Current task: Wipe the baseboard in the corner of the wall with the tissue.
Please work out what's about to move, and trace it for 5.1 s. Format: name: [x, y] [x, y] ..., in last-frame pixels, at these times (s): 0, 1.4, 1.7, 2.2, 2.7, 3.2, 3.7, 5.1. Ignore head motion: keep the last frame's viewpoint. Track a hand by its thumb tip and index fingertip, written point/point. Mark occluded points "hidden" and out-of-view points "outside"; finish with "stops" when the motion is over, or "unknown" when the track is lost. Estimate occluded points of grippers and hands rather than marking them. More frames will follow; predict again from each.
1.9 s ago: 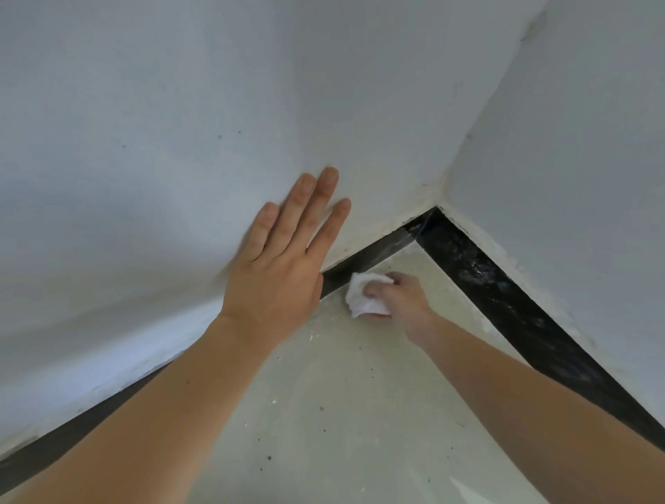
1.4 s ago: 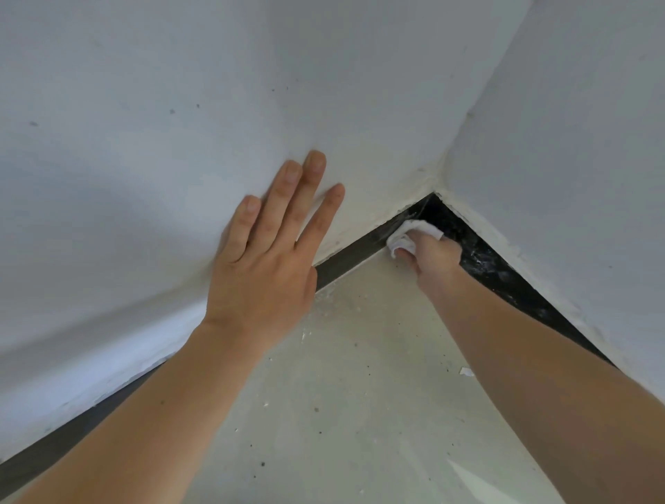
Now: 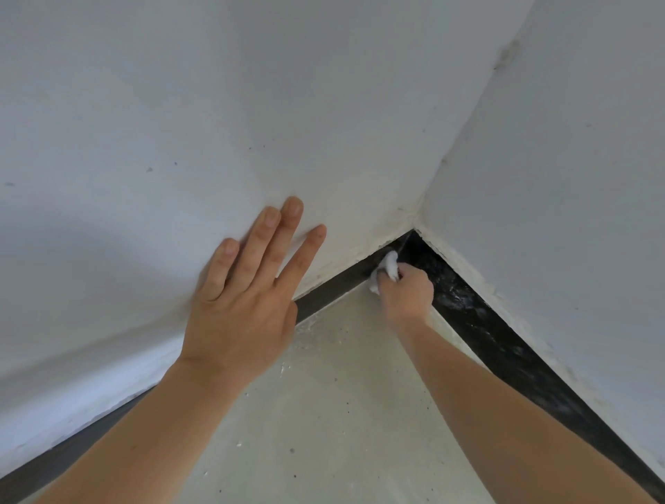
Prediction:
white tissue: [386, 268] [330, 308] [376, 262] [396, 267] [383, 281] [447, 271] [435, 289] hidden
right hand: [384, 279]/[376, 290] [336, 317]/[337, 320] [376, 264]/[378, 272] [436, 281]/[427, 278] [394, 298]/[393, 290] [414, 286]/[415, 290] [453, 316]/[444, 311] [498, 374]/[497, 370]

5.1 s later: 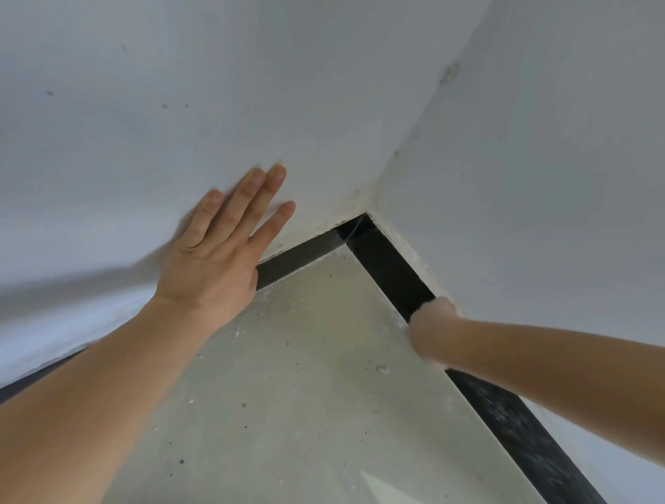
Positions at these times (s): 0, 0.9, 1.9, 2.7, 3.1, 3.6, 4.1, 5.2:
white tissue: hidden [416, 328] [463, 373] [388, 335] [360, 229] [351, 240] [350, 244] [278, 300]
left hand: [238, 246]/[286, 190] [240, 248]/[284, 194] [291, 281]/[323, 216] [255, 266]/[312, 209] [262, 239]/[312, 197] [262, 232]/[311, 188] [251, 244]/[302, 194] [263, 240]/[301, 192]
right hand: [425, 335]/[424, 333] [426, 361]/[419, 351] [498, 405]/[484, 391] [397, 337]/[396, 353] [351, 234]/[344, 236] [352, 240]/[346, 240] [347, 247]/[342, 245] [289, 294]/[293, 297]

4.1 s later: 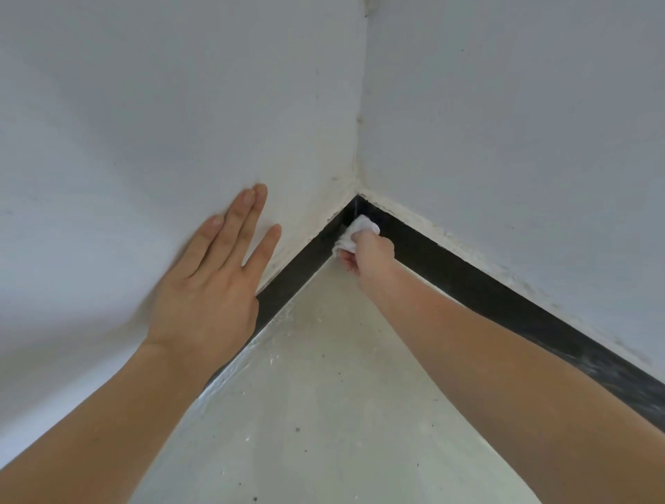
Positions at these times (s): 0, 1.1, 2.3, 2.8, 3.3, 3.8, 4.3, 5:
white tissue: [353, 233] [293, 320] [312, 397] [550, 427] [461, 285] [595, 379] [632, 407] [640, 414]
left hand: [235, 281]/[265, 211] [242, 274]/[262, 210] [259, 311]/[284, 228] [516, 292]/[594, 215] [436, 233]/[527, 156] [493, 270]/[601, 214] [507, 274]/[605, 205] [517, 273]/[611, 207]
right hand: [350, 238]/[346, 237] [304, 309]/[307, 312] [321, 382]/[326, 408] [562, 422]/[537, 384] [501, 325]/[505, 336] [588, 437]/[603, 423] outside outside/[663, 468]

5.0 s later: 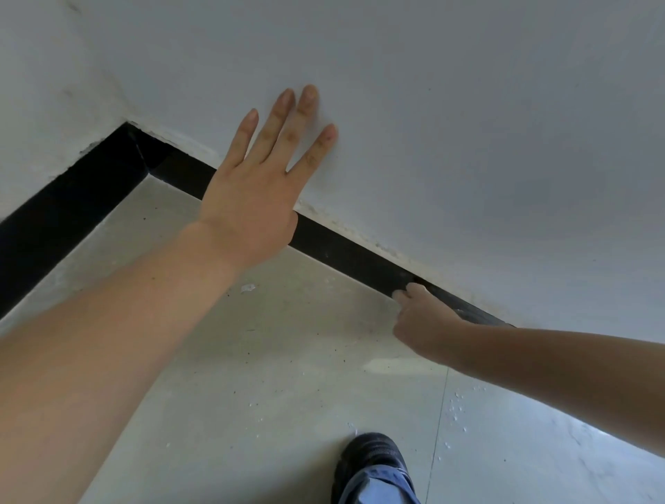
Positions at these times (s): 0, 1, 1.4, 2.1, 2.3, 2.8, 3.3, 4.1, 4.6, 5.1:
white tissue: [401, 297] [369, 271] [435, 314] [442, 316] [413, 318] [480, 337] [464, 319] [559, 369] [511, 354] [396, 312]
left hand: [283, 191]/[331, 116] [340, 211]/[406, 142] [381, 201]/[452, 144] [369, 193]/[444, 145] [373, 201]/[450, 149] [481, 238]/[554, 207] [489, 245]/[561, 209] [496, 265]/[560, 232] [492, 261]/[556, 231] [456, 233]/[524, 199]
right hand: [419, 333]/[413, 330] [401, 293]/[403, 297] [447, 348]/[443, 343] [456, 356]/[446, 346] [432, 355]/[424, 353] [497, 370]/[489, 363] [506, 352]/[507, 357] [580, 408]/[581, 410] [552, 396]/[550, 396] [409, 353]/[401, 350]

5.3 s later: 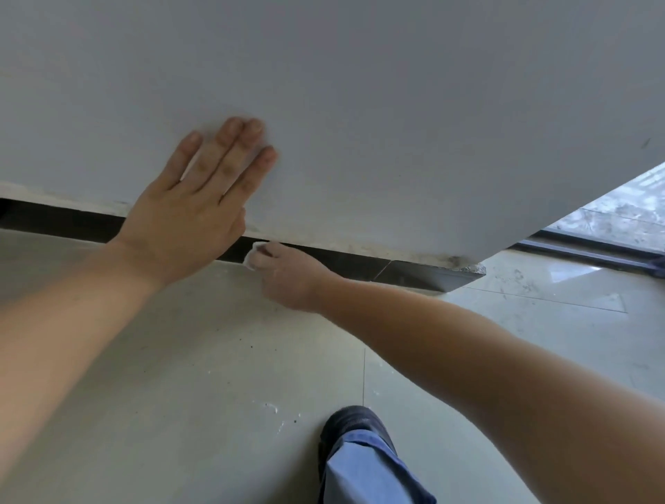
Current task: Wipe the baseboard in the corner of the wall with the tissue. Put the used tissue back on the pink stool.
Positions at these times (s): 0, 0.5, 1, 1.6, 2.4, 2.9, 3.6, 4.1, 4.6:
white tissue: [253, 255] [426, 285] [404, 286] [297, 347] hidden hidden hidden hidden hidden
left hand: [240, 194]/[264, 138] [253, 204]/[268, 138] [255, 206]/[268, 139] [147, 205]/[167, 127] unknown
right hand: [284, 283]/[279, 279] [440, 316]/[434, 311] [427, 303]/[428, 304] [305, 331]/[300, 322] unknown

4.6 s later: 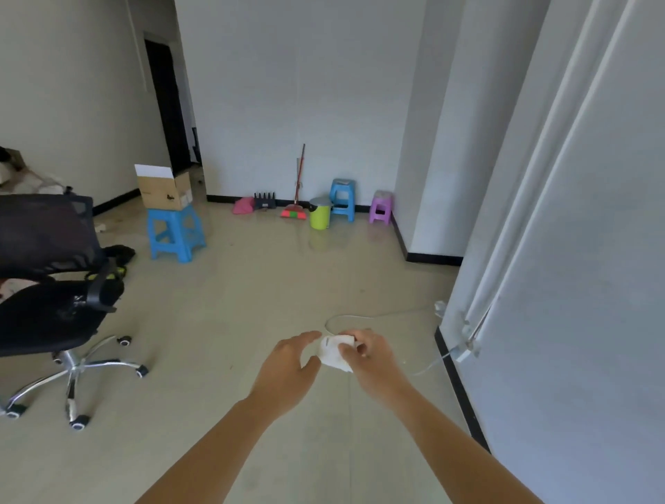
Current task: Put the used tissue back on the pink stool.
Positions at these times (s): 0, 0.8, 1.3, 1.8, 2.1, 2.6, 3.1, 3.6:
white tissue: [335, 351] [335, 203] [331, 185] [352, 170] [355, 158] [358, 158] [373, 159] [377, 166]
left hand: [315, 353]/[321, 328] [332, 199]/[331, 200] [327, 184]/[327, 183] [345, 173]/[349, 173] [351, 157]/[349, 159] [353, 158]/[353, 158] [369, 160]/[368, 160] [372, 167]/[373, 166]
right hand: [343, 346]/[332, 342] [341, 195]/[337, 197] [335, 179]/[334, 184] [352, 164]/[353, 168] [359, 155]/[359, 156] [363, 154]/[362, 155] [379, 157]/[378, 159] [381, 165]/[381, 167]

